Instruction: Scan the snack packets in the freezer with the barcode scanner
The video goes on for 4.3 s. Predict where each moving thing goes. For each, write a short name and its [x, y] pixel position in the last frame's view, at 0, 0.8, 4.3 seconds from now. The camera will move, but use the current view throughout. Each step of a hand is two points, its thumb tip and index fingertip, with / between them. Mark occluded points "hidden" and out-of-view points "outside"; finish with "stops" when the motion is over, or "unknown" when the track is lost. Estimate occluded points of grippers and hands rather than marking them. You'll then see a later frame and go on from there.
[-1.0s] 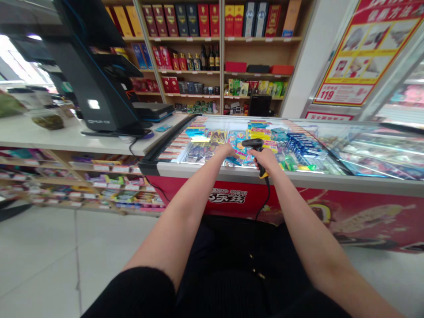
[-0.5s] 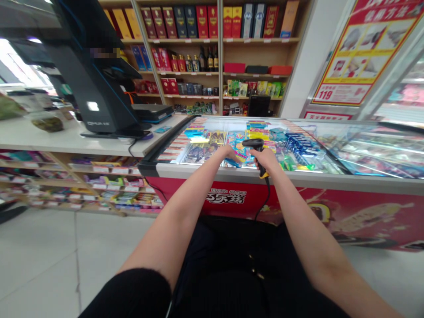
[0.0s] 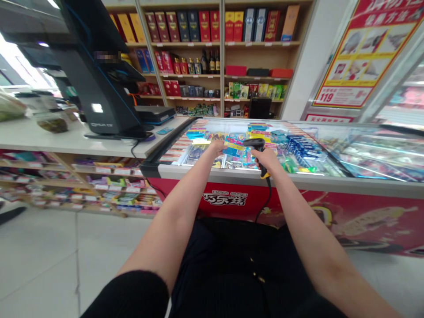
blue and pink snack packet: [231, 147] [231, 139] [267, 146]

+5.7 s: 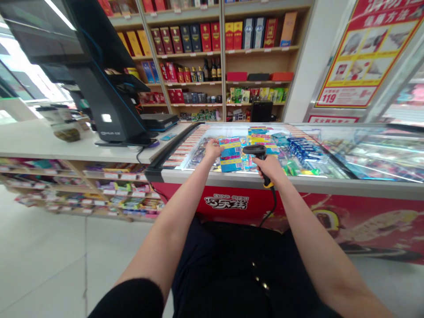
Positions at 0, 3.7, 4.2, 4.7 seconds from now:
blue and pink snack packet: [230, 148] [265, 149] [265, 149] hidden
blue and pink snack packet: [231, 164] [224, 148] [225, 149] [236, 142]

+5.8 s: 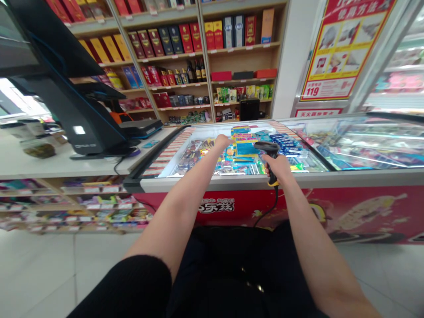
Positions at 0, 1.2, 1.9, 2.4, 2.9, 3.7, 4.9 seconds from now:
black and yellow barcode scanner: [269, 153] [231, 161] [232, 160] [233, 159] [253, 147] [276, 149] [235, 159]
blue and pink snack packet: [245, 146] [237, 152] [237, 152] [237, 152] [237, 152] hidden hidden
blue and pink snack packet: hidden [204, 156] [206, 155] [204, 154] [219, 142] [248, 144] [242, 150]
left hand: [235, 142]/[229, 142] [204, 158]/[202, 155] [204, 157]/[203, 153] [205, 154]/[203, 151] [219, 141]/[215, 139] [240, 139]/[232, 139] [218, 161]/[207, 156]
right hand: [261, 156]/[265, 160] [225, 165]/[230, 170] [226, 165]/[231, 172] [228, 164]/[232, 170] [246, 152]/[250, 158] [268, 152]/[272, 158] [228, 164]/[232, 169]

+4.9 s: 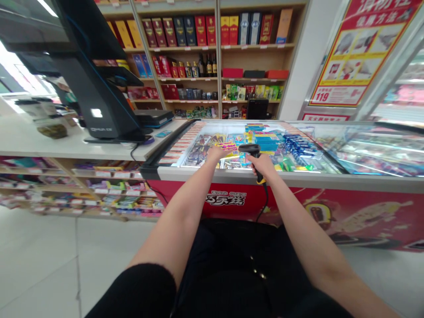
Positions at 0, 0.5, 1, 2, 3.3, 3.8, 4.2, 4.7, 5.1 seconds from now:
black and yellow barcode scanner: [253, 153] [253, 153] [252, 153] [269, 142] [291, 146] [276, 144] [263, 146] stops
yellow and pink snack packet: [229, 148] [226, 150] [226, 146] [241, 132] [265, 134] stops
yellow and pink snack packet: hidden hidden hidden [227, 148] [227, 148] [227, 155] [228, 158] [229, 162] [233, 155]
left hand: [232, 155]/[220, 149] [222, 153]/[218, 149] [222, 148]/[219, 144] [234, 131]/[233, 129] unknown
right hand: [246, 157]/[250, 162] [246, 158]/[250, 163] [245, 158]/[250, 164] [261, 147]/[265, 151] [282, 149]/[286, 154] [268, 149]/[272, 154] [256, 151]/[260, 155] stops

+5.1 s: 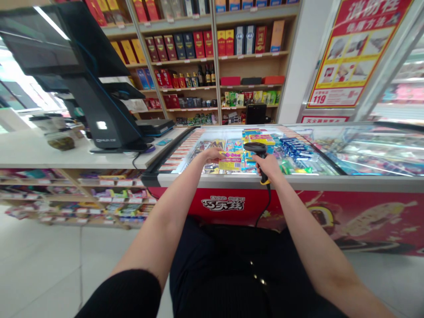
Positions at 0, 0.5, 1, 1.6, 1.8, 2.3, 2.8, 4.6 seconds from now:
black and yellow barcode scanner: [258, 152] [259, 153] [259, 152] [262, 151] [261, 151] [273, 146] [292, 149] [275, 148]
yellow and pink snack packet: [230, 160] [232, 140] [233, 141] [232, 140] [233, 139] [242, 131] hidden [259, 134]
left hand: [230, 158]/[225, 154] [233, 138]/[224, 137] [232, 138]/[223, 136] [231, 138]/[223, 134] [232, 137]/[224, 134] [242, 127]/[235, 126] unknown
right hand: [252, 157]/[256, 160] [253, 157]/[257, 160] [254, 157]/[258, 162] [256, 156]/[259, 162] [255, 157]/[259, 163] [265, 151]/[269, 154] [283, 151]/[288, 156] [270, 148]/[272, 148]

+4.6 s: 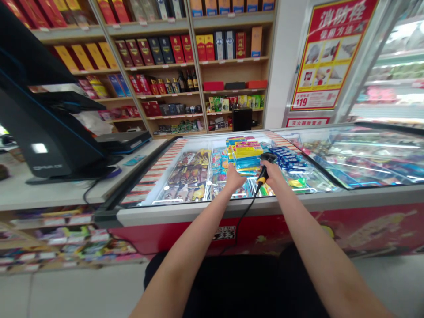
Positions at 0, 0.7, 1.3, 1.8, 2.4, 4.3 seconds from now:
black and yellow barcode scanner: [266, 163] [271, 156] [268, 148] [264, 150] [265, 155] [232, 170]
yellow and pink snack packet: [247, 148] [247, 146] [248, 146] [243, 151] [236, 149] [245, 155]
left hand: [247, 176]/[236, 162] [246, 145]/[236, 147] [245, 145]/[239, 146] [241, 150]/[235, 149] [233, 153]/[226, 150] [183, 179]/[178, 175]
right hand: [260, 162]/[263, 163] [264, 157]/[268, 159] [260, 152]/[264, 152] [255, 156]/[260, 154] [255, 159]/[261, 158] [227, 175]/[231, 181]

